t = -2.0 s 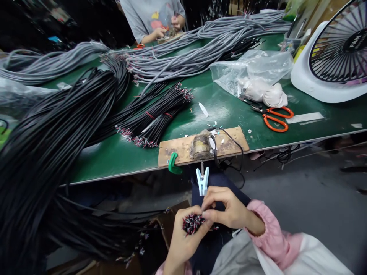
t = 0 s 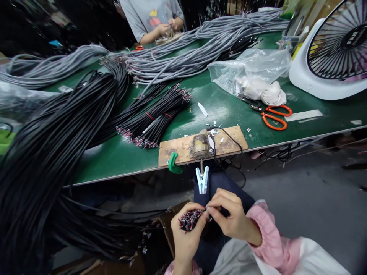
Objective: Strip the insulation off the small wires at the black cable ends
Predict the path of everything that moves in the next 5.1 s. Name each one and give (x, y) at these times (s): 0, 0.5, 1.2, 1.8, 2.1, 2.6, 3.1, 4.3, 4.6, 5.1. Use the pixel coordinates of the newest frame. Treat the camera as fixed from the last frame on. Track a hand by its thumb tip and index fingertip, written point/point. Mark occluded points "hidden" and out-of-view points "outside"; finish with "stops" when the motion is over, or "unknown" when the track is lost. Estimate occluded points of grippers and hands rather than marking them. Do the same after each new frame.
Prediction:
bundle of black cables with red and white wire ends: (190, 220) (187, 226) (193, 233) (187, 232) (187, 232) (190, 229) (191, 226) (190, 233) (191, 234) (193, 231)
left hand: (207, 210)/(204, 213) (205, 212)/(205, 218) (211, 217)/(211, 219) (206, 218)/(208, 221) (206, 219)/(207, 222) (209, 217)/(208, 221) (208, 217)/(205, 223) (209, 221)/(209, 223) stops
right hand: (208, 206)/(207, 213) (207, 209)/(207, 214) (212, 201)/(212, 209) (209, 210)/(206, 215) (208, 210)/(204, 213) (208, 213)/(205, 217) (209, 214)/(203, 216) (213, 211)/(209, 216) (211, 219)/(207, 221) (209, 228)/(205, 222)

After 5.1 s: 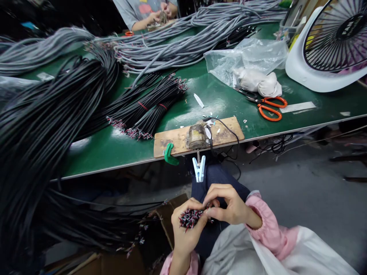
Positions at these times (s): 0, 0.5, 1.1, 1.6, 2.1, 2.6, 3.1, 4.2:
right hand: (206, 213)/(202, 209) (208, 202)/(206, 204) (207, 205)/(203, 205) (210, 191)/(208, 197) (203, 206)/(201, 204) (205, 198)/(208, 203) (205, 203)/(205, 203) (208, 205)/(204, 205)

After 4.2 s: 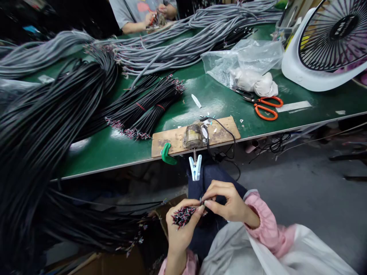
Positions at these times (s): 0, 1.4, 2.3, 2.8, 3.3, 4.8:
left hand: (202, 206)/(201, 205) (203, 205)/(201, 207) (205, 203)/(203, 207) (202, 203)/(202, 208) (200, 206)/(200, 209) (208, 205)/(208, 205)
right hand: (204, 203)/(200, 204) (202, 199)/(199, 202) (204, 197)/(202, 202) (203, 193)/(200, 197) (204, 190)/(201, 196) (213, 197)/(212, 201)

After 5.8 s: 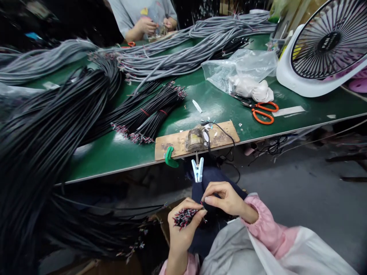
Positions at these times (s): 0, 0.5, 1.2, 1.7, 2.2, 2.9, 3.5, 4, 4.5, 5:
bundle of black cables with red and white wire ends: (185, 218) (185, 209) (189, 209) (188, 208) (190, 207) (189, 206) (186, 205) (183, 210) (186, 212) (184, 206)
left hand: (204, 210)/(201, 211) (205, 205)/(203, 205) (208, 205)/(205, 207) (206, 202)/(204, 205) (208, 202)/(206, 206) (206, 201)/(204, 205) (203, 196)/(201, 200) (200, 201)/(198, 204) (205, 206)/(203, 207) (202, 202)/(200, 203)
right hand: (203, 201)/(201, 204) (202, 194)/(204, 197) (204, 197)/(204, 201) (206, 192)/(203, 198) (206, 193)/(205, 199) (206, 193)/(205, 198) (204, 188)/(201, 193) (205, 192)/(200, 195) (204, 200)/(203, 203) (205, 195)/(203, 202)

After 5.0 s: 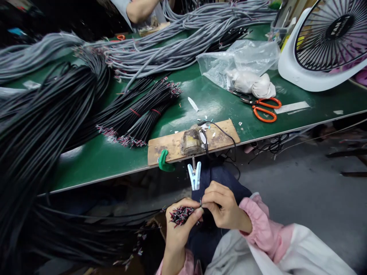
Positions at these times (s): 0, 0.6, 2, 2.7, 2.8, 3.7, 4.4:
bundle of black cables with red and white wire ends: (181, 215) (182, 216) (183, 217) (180, 221) (180, 221) (179, 222) (168, 217)
left hand: (201, 209)/(199, 211) (202, 207)/(200, 209) (201, 207)/(201, 211) (199, 209)/(199, 213) (199, 208)/(198, 213) (199, 211)/(198, 214) (196, 203)/(192, 209)
right hand: (203, 203)/(201, 211) (203, 207)/(198, 201) (202, 206)/(205, 203) (207, 196)/(205, 197) (204, 202)/(200, 204) (207, 194)/(201, 198) (201, 163)/(182, 181)

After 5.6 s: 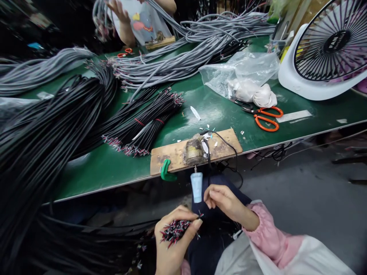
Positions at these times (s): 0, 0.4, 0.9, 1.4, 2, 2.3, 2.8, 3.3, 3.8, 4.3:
bundle of black cables with red and white wire ends: (175, 231) (192, 230) (193, 232) (189, 235) (188, 237) (187, 237) (186, 235) (187, 235) (188, 237) (185, 237)
left hand: (201, 218)/(197, 225) (210, 220)/(208, 219) (211, 224)/(208, 228) (209, 227)/(206, 232) (208, 226)/(208, 229) (208, 225)/(205, 230) (206, 225)/(200, 228) (207, 223)/(205, 227) (208, 225)/(206, 227) (206, 224)/(200, 230)
right hand: (208, 192)/(203, 202) (202, 232)/(201, 220) (203, 229)/(204, 224) (204, 230)/(203, 227) (206, 222)/(206, 224) (205, 222)/(205, 225) (203, 219)/(207, 225) (203, 225)/(202, 225) (210, 221)/(208, 225) (201, 222)/(200, 220)

